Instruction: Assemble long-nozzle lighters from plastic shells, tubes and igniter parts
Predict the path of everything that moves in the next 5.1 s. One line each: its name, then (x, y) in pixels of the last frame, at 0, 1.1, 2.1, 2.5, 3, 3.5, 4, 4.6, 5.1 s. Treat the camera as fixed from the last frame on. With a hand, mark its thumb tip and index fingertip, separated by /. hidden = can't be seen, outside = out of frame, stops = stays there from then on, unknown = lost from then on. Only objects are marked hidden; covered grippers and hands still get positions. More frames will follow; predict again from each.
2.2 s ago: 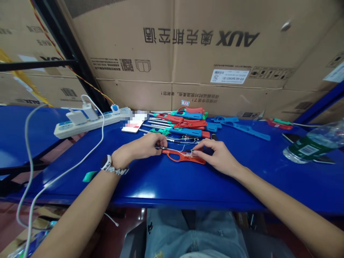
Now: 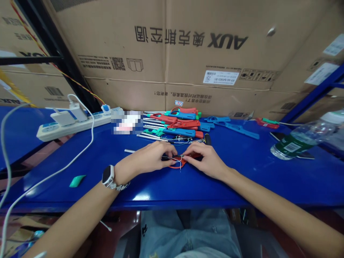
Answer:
red lighter shell with metal tube and igniter: (180, 161) (181, 154) (180, 155) (182, 155) (182, 156) stops
left hand: (176, 163)/(177, 159) (179, 151)/(173, 154) (174, 152)/(176, 154) (177, 153)/(178, 155) (176, 153)/(178, 155) (177, 154)/(179, 155) (175, 155)/(184, 156) (176, 156)/(187, 158) (175, 156)/(187, 157)
right hand: (184, 157)/(184, 159) (184, 155)/(182, 152) (188, 157)/(188, 161) (190, 155)/(189, 158) (190, 154)/(187, 155) (190, 154)/(190, 158) (193, 155)/(192, 157) (193, 155)/(188, 153) (190, 153)/(188, 153)

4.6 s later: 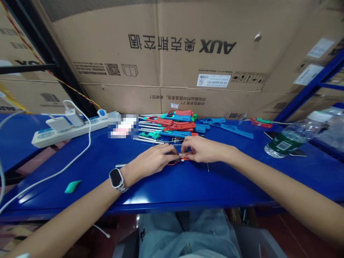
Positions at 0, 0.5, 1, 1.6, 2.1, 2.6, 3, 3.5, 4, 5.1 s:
red lighter shell with metal tube and igniter: (181, 158) (180, 158) (182, 158) (180, 159) (180, 159) (178, 159) (176, 158) (173, 157) (175, 157) (177, 156)
left hand: (171, 158)/(182, 159) (170, 158)/(183, 159) (169, 158)/(183, 159) (170, 158)/(175, 162) (170, 158)/(178, 162) (170, 157)/(173, 158) (162, 160)/(168, 157) (153, 161)/(165, 157) (155, 159)/(167, 152) (173, 155)/(178, 157)
right hand: (188, 156)/(183, 155) (185, 155)/(183, 155) (188, 156)/(185, 155) (188, 158)/(179, 152) (185, 158)/(180, 158) (189, 159)/(181, 157) (186, 159)/(181, 154) (177, 160)/(176, 160) (182, 157)/(180, 159) (184, 155)/(177, 155)

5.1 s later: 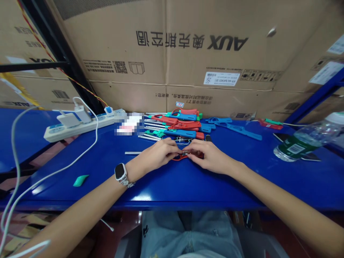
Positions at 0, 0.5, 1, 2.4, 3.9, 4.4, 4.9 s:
left hand: (178, 154)/(183, 156) (176, 154)/(179, 160) (176, 155)/(181, 158) (177, 153)/(180, 152) (173, 157)/(181, 157) (173, 155)/(181, 150) (164, 155)/(167, 150)
right hand: (189, 154)/(182, 154) (190, 155)/(182, 154) (190, 156)/(181, 154) (184, 153)/(183, 155) (187, 154)/(181, 148) (187, 163)/(181, 150) (187, 162)/(181, 151)

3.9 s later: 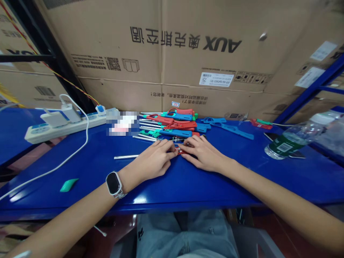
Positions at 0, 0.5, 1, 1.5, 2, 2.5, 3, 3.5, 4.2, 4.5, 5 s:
red lighter shell with metal tube and igniter: (180, 152) (179, 152) (175, 152) (174, 152) (172, 153) (172, 153) (173, 153) (173, 153) (171, 153) (173, 152) (180, 152)
left hand: (169, 157)/(177, 157) (169, 155)/(177, 150) (159, 156)/(163, 150) (157, 156)/(162, 154) (159, 153)/(163, 152) (160, 154)/(163, 152) (158, 153)/(161, 150) (157, 152)/(160, 154) (157, 151)/(156, 157) (157, 155)/(163, 149) (170, 128)/(172, 124)
right hand: (183, 154)/(177, 148) (183, 163)/(177, 150) (183, 162)/(177, 151) (178, 156)/(174, 148) (166, 152)/(165, 155) (167, 151)/(164, 154) (167, 150)/(164, 151) (168, 151)/(163, 153) (171, 153)/(163, 154) (171, 151)/(164, 146) (184, 127)/(179, 124)

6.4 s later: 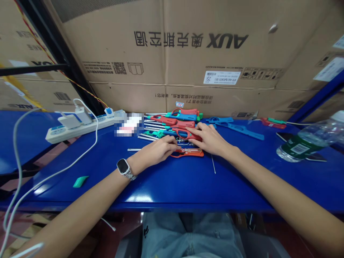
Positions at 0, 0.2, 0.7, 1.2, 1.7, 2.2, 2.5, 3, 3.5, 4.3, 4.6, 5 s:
red plastic shell half: (187, 133) (187, 134) (186, 139) (188, 143) stops
left hand: (175, 149)/(183, 150) (178, 151)/(182, 149) (177, 149)/(180, 150) (179, 149)/(180, 151) (180, 151)/(179, 153) (179, 151)/(179, 152) (180, 152)/(182, 152) (179, 152)/(186, 151) (178, 153)/(185, 152) (179, 157)/(186, 152) stops
right hand: (189, 139)/(184, 129) (191, 139)/(185, 129) (191, 154)/(186, 150) (189, 153)/(185, 153) (189, 153)/(186, 153) (189, 153)/(190, 155) (192, 152)/(191, 156) (194, 151)/(193, 155) (192, 151)/(190, 151) (191, 150)/(187, 151) stops

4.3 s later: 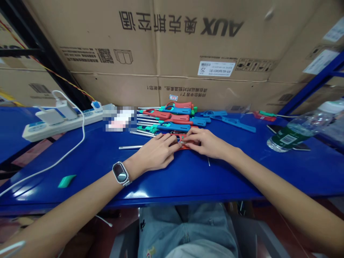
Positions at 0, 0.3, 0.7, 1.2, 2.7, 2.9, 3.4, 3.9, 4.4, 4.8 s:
red lighter shell with metal tube and igniter: (183, 146) (183, 146) (183, 145) (180, 146) (174, 147) stops
left hand: (173, 152)/(180, 146) (173, 152)/(181, 146) (173, 153)/(181, 147) (175, 152)/(177, 146) (166, 144)/(168, 146) (164, 145)/(167, 149) (165, 144)/(168, 147) (166, 143)/(167, 145) (166, 143)/(165, 146) (165, 139)/(166, 142)
right hand: (185, 144)/(181, 145) (188, 146)/(181, 145) (187, 145)/(181, 146) (189, 150)/(181, 146) (177, 144)/(177, 149) (178, 144)/(177, 149) (177, 144)/(177, 149) (176, 144)/(176, 148) (175, 144)/(177, 148) (178, 139)/(177, 143)

